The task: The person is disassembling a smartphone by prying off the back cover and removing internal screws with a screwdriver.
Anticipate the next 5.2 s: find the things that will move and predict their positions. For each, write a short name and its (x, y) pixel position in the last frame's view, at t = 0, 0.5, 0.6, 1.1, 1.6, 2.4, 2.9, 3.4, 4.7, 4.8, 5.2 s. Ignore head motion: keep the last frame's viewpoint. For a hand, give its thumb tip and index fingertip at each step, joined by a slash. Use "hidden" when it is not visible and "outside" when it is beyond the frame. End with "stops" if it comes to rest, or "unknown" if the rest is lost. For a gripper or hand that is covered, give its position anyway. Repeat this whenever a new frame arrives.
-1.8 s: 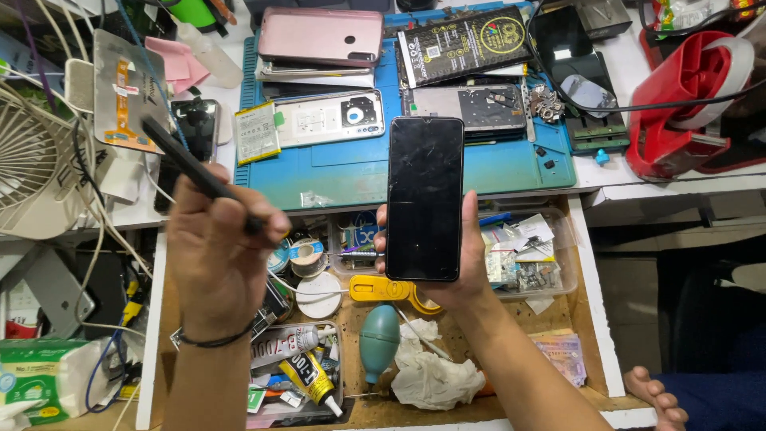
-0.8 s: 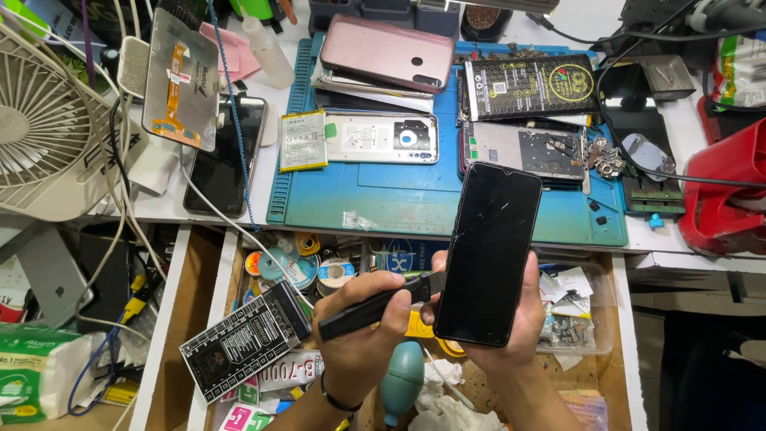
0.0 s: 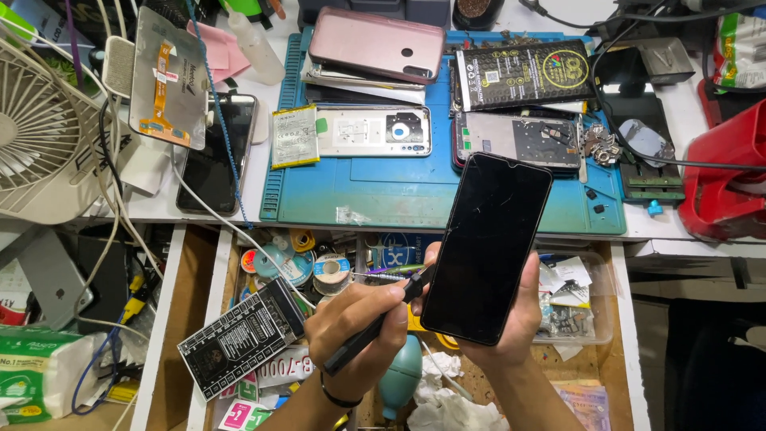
black smartphone with cracked screen: (486, 249) (490, 253) (490, 251) (474, 248) (481, 252) (424, 240) (398, 254) (392, 258) (362, 248) stops
black-handled pry tool: (375, 324) (374, 322) (374, 317) (363, 308) (375, 333) (307, 280) (319, 256) (328, 257) (304, 252) stops
left hand: (401, 304)/(399, 294) (402, 301)/(399, 289) (405, 296)/(402, 283) (400, 284)/(405, 274) (413, 290)/(417, 280) (316, 260)/(333, 260) (339, 241)/(382, 222) (351, 264)/(403, 232) (346, 280)/(381, 219) (344, 282)/(376, 217) (345, 281)/(366, 208)
right hand: (538, 255)/(445, 239) (539, 266)/(446, 238) (540, 263)/(444, 239) (519, 248)/(438, 240) (528, 268)/(444, 235) (454, 302)/(433, 235) (403, 308)/(437, 232) (397, 314)/(445, 233) (385, 327)/(408, 278) (384, 328)/(410, 282) (387, 327)/(399, 296)

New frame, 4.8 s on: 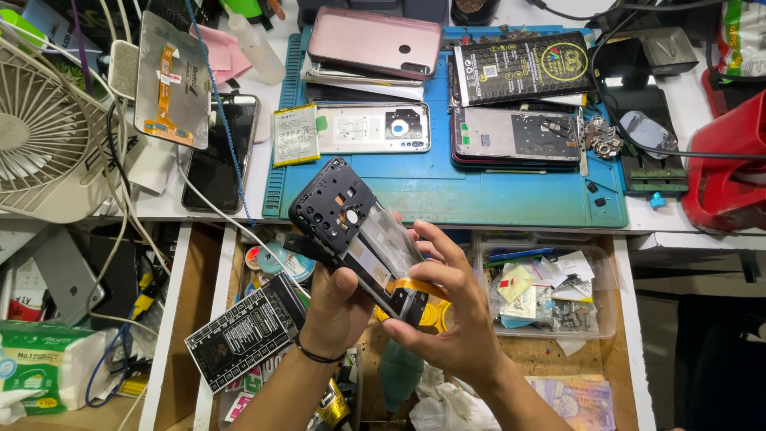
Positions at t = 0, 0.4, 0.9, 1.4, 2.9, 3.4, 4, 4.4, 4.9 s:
black smartphone with cracked screen: (363, 243) (361, 241) (363, 242) (367, 240) (373, 226) (387, 226) stops
black-handled pry tool: (305, 248) (304, 246) (307, 254) (310, 251) (326, 252) (334, 251) (345, 249) (343, 238) (339, 238)
left hand: (346, 274)/(377, 212) (346, 274)/(367, 204) (354, 282)/(380, 217) (362, 270)/(356, 213) (382, 250)/(343, 255) (398, 256)/(363, 257) (395, 252)/(357, 255) (399, 247)/(358, 251) (355, 220)/(362, 251)
right hand: (386, 320)/(411, 275) (389, 319)/(400, 289) (390, 318)/(393, 291) (393, 310)/(389, 286) (402, 291)/(394, 275) (410, 284)/(402, 270) (408, 279)/(401, 267) (408, 275)/(400, 263) (408, 272)/(399, 256)

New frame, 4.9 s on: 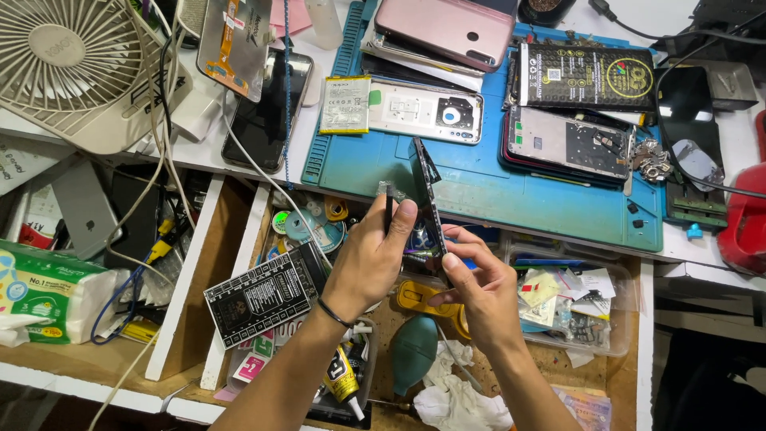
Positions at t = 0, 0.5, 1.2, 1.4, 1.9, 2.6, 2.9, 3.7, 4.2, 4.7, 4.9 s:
black smartphone with cracked screen: (431, 208) (430, 207) (431, 207) (430, 207) (431, 208) (426, 195) (428, 206) (427, 210) (419, 181) (430, 206) (428, 208)
black-handled pry tool: (388, 213) (380, 244) (385, 248) (385, 249) (408, 245) (444, 239) (410, 235) (387, 241) (430, 230) (401, 228) (392, 261)
left hand: (411, 198)/(405, 230) (402, 224)/(416, 224) (406, 232)/(416, 238) (407, 232)/(418, 240) (429, 229)/(434, 241) (458, 232)/(444, 244) (437, 229)/(433, 245) (422, 229)/(422, 233) (449, 230)/(437, 239) (448, 227)/(430, 238) (443, 249)/(428, 251)

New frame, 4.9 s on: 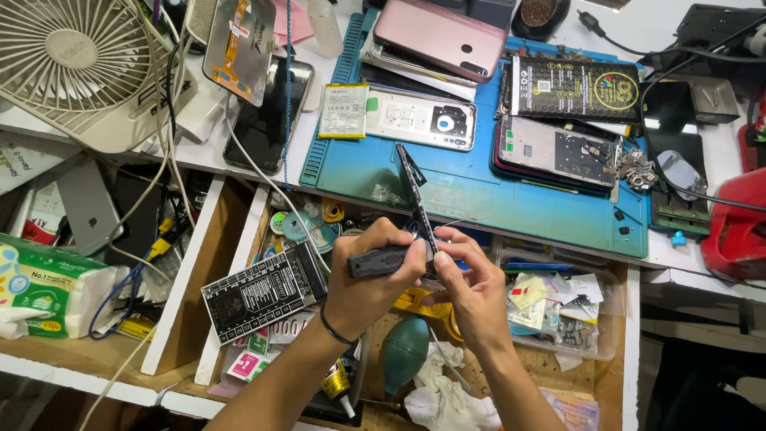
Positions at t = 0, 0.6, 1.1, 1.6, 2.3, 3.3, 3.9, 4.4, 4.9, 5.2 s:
black smartphone with cracked screen: (420, 211) (411, 185) (413, 178) (415, 177) (394, 226) (389, 227) (400, 261) (411, 277) (490, 239) (550, 248)
black-handled pry tool: (383, 260) (427, 228) (425, 214) (420, 217) (449, 251) (446, 238) (452, 222) (455, 221) (477, 146) (493, 163)
left hand: (432, 248)/(417, 250) (440, 230)/(425, 235) (447, 223)/(425, 228) (442, 227)/(408, 228) (355, 244)/(296, 163) (397, 291)/(349, 210) (279, 226)/(396, 233) (361, 251)/(415, 275) (442, 245)/(467, 233) (513, 299)/(508, 234)
right hand: (439, 259)/(428, 243) (439, 262)/(429, 247) (438, 257)/(425, 242) (423, 278)/(424, 229) (432, 297)/(418, 242) (443, 296)/(422, 272) (470, 292)/(427, 290) (486, 288)/(433, 292) (596, 282)/(524, 192) (590, 292)/(540, 191)

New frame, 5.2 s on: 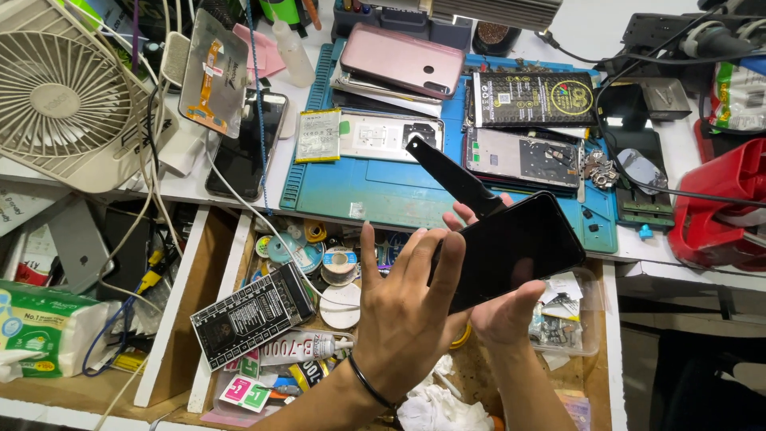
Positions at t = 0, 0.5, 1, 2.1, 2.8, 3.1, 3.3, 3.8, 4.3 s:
black smartphone with cracked screen: (507, 251) (509, 257) (508, 262) (474, 296) (482, 318) stops
black-handled pry tool: (452, 176) (460, 191) (451, 202) (405, 253) (422, 293) (429, 296) (432, 291) (418, 279) (429, 284)
left hand: (483, 302)/(453, 242) (491, 313)/(475, 254) (503, 351)/(498, 267) (430, 244)/(447, 256) (456, 285)/(458, 299) (463, 290)/(456, 308) (465, 287)/(457, 304) (453, 278)/(451, 277) (450, 297)/(442, 248)
right hand: (543, 290)/(503, 198) (562, 272)/(478, 217) (580, 249)/(473, 232) (528, 239)/(438, 244) (506, 241)/(454, 275) (505, 240)/(465, 282) (502, 245)/(491, 258) (495, 260)/(478, 248) (497, 258)/(480, 288)

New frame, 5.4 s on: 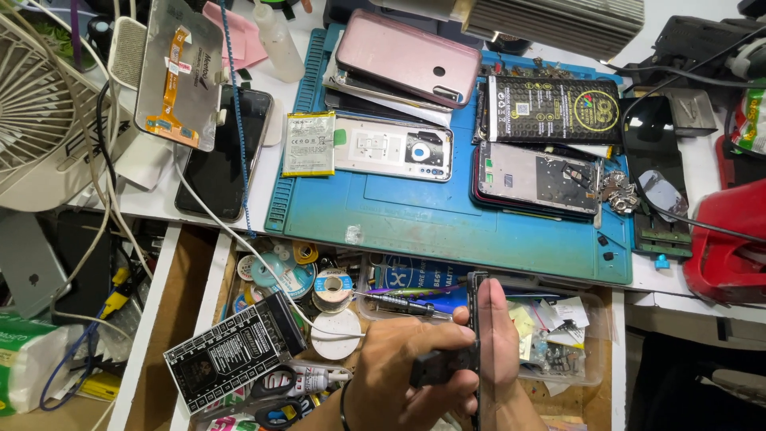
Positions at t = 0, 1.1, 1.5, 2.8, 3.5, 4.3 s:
black smartphone with cracked screen: (482, 357) (474, 354) (473, 354) (465, 351) (465, 344) (465, 331)
black-handled pry tool: (443, 365) (431, 346) (431, 331) (420, 311) (416, 311) (448, 320)
left hand: (470, 380)/(465, 333) (458, 362)/(455, 324) (453, 349)/(455, 315) (438, 328)/(438, 299) (450, 328)/(463, 315) (473, 338)/(477, 315)
right hand: (492, 285)/(470, 318) (503, 279)/(451, 326) (493, 278)/(442, 319) (489, 277)/(443, 310) (529, 288)/(439, 300) (478, 317)/(496, 257)

